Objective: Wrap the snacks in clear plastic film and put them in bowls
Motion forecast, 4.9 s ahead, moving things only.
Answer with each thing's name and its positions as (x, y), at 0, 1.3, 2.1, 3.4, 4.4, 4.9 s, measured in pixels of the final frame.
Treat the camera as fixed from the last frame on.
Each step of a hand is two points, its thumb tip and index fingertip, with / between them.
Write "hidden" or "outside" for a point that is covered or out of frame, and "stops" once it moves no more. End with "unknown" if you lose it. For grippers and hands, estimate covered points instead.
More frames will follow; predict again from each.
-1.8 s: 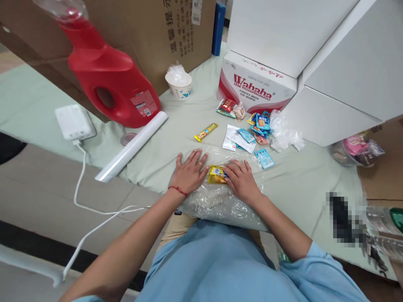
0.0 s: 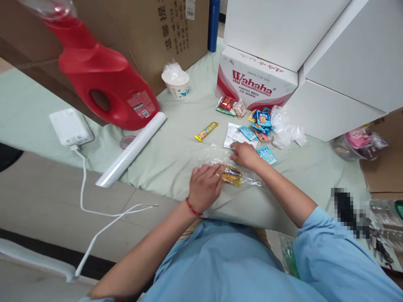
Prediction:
yellow snack pouch: (230, 177) (221, 176) (232, 178) (228, 179) (219, 173) (233, 187)
slim yellow and white snack bar: (230, 171) (222, 171) (233, 171) (233, 172) hidden hidden
clear plastic film sheet: (230, 168) (230, 177) (239, 179) (238, 182) (219, 174) (233, 186)
left hand: (220, 177)/(225, 169) (210, 169)/(207, 169) (233, 191)/(234, 176) (231, 190)/(235, 178) (213, 197)/(222, 199) (231, 186)/(230, 176)
right hand: (232, 156)/(231, 149) (224, 182)/(221, 181) (253, 173)/(255, 168) (254, 188)/(259, 192) (217, 172)/(221, 164) (242, 178)/(237, 170)

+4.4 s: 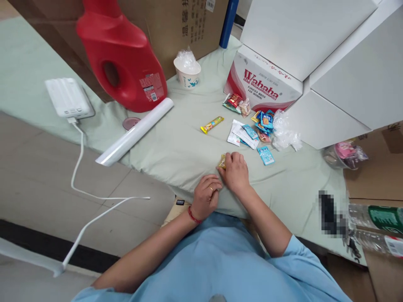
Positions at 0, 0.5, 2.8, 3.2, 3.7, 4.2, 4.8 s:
yellow snack pouch: (224, 165) (236, 178) (311, 157) stops
clear plastic film sheet: (224, 165) (236, 178) (311, 157) stops
crinkled clear plastic film: (294, 140) (294, 140) hidden (259, 181) (240, 180) (248, 177) (244, 175)
left hand: (215, 187)/(223, 190) (234, 178)/(233, 169) (215, 180)/(219, 177) (247, 186)/(244, 188) (243, 185)/(236, 189) (241, 191)/(233, 183) (232, 176)/(223, 177)
right hand: (219, 165)/(224, 157) (246, 171)/(240, 165) unknown

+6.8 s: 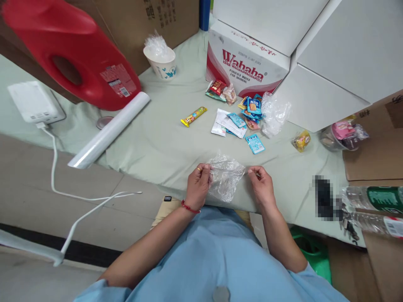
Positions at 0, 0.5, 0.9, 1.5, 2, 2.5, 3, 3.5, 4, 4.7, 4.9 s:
crinkled clear plastic film: (225, 176) (216, 175) (216, 176) (217, 175) (220, 174) (216, 172) (212, 169) (214, 168) (209, 171) (213, 170) (215, 167)
left hand: (209, 163)/(212, 170) (199, 160)/(203, 164) (199, 159)/(204, 165) (200, 158)/(203, 164) (203, 158)/(205, 165) (200, 155)/(203, 161) (191, 155)/(199, 159) (191, 156)/(199, 160) (193, 157)/(200, 160) (190, 156)/(198, 157) (180, 153)/(188, 156)
right hand: (250, 169)/(250, 172) (227, 177)/(227, 178) (230, 169)/(232, 168) (236, 166)/(238, 167) (242, 170)/(244, 172) (246, 173)/(246, 178) (220, 180)/(226, 192) (229, 178)/(231, 185) (213, 177)/(216, 179) (230, 173)/(233, 177) (244, 177)/(248, 180)

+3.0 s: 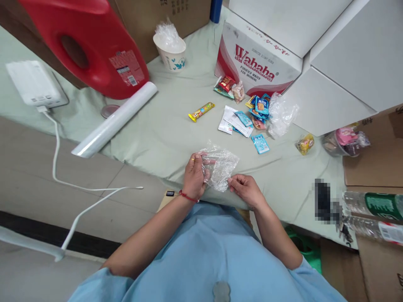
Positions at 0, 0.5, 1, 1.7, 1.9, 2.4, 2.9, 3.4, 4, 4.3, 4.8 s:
crinkled clear plastic film: (219, 166) (221, 166) (216, 168) (221, 167) (222, 164) (213, 164) (209, 175) (205, 166) (205, 167) (206, 168) (211, 166)
left hand: (201, 151)/(206, 156) (200, 152)/(206, 156) (202, 153)/(208, 157) (200, 152)/(205, 153) (190, 148)/(196, 152) (190, 152)/(200, 153) (179, 151)/(188, 153) (172, 147)/(180, 150) (182, 148)/(190, 151) (182, 146)/(189, 150) (176, 146)/(184, 151)
right hand: (227, 178)/(231, 189) (236, 176)/(237, 183) (220, 174)/(222, 176) (237, 172)/(239, 175) (251, 176)/(253, 179) (255, 166)/(246, 149) (230, 174)/(222, 165) (243, 171)/(238, 172) (231, 172)/(219, 166) (229, 178)/(221, 168) (245, 166)/(246, 165)

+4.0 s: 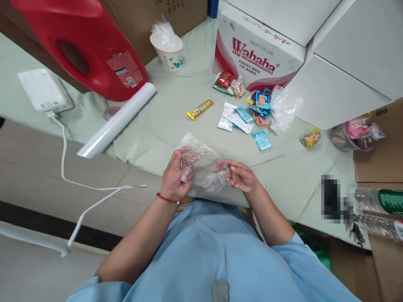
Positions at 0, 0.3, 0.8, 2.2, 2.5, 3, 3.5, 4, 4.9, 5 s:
crinkled clear plastic film: (204, 165) (205, 166) (210, 164) (233, 165) (236, 166) (227, 164) (219, 155) (228, 171) (236, 166) (237, 163)
left hand: (180, 146)/(188, 150) (180, 145)/(187, 149) (173, 145)/(183, 149) (199, 158)/(193, 155) (202, 160)/(198, 157) (202, 165)/(197, 157) (199, 154)/(200, 164) (215, 146)/(215, 156) (217, 136)/(215, 146) (219, 135)/(218, 146)
right hand: (230, 169)/(218, 164) (228, 176)/(220, 166) (244, 163)/(246, 162) (270, 169)/(274, 170) (283, 165)/(285, 162) (213, 163)/(212, 165) (237, 148)/(238, 152) (239, 155)/(238, 157) (260, 162)/(254, 171) (252, 159)/(244, 171)

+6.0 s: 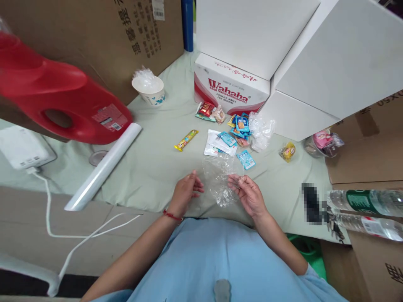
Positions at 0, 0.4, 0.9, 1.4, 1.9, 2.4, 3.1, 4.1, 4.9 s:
crinkled clear plastic film: (217, 179) (217, 176) (217, 182) (213, 189) (220, 191) (228, 193) (224, 191) (219, 181) (220, 182)
left hand: (199, 171)/(200, 181) (207, 177)/(200, 180) (193, 182)/(190, 179) (180, 187)/(179, 179) (208, 176)/(204, 180) (215, 180)/(209, 185) (208, 182)/(207, 182) (188, 165)/(188, 164) (205, 186)/(203, 183)
right hand: (238, 180)/(241, 185) (239, 178)/(240, 181) (250, 184)/(251, 187) (245, 192)/(247, 195) (248, 196)/(249, 199) (253, 204)/(252, 204) (237, 177)/(239, 178) (246, 164)/(246, 169) (226, 204)/(222, 188)

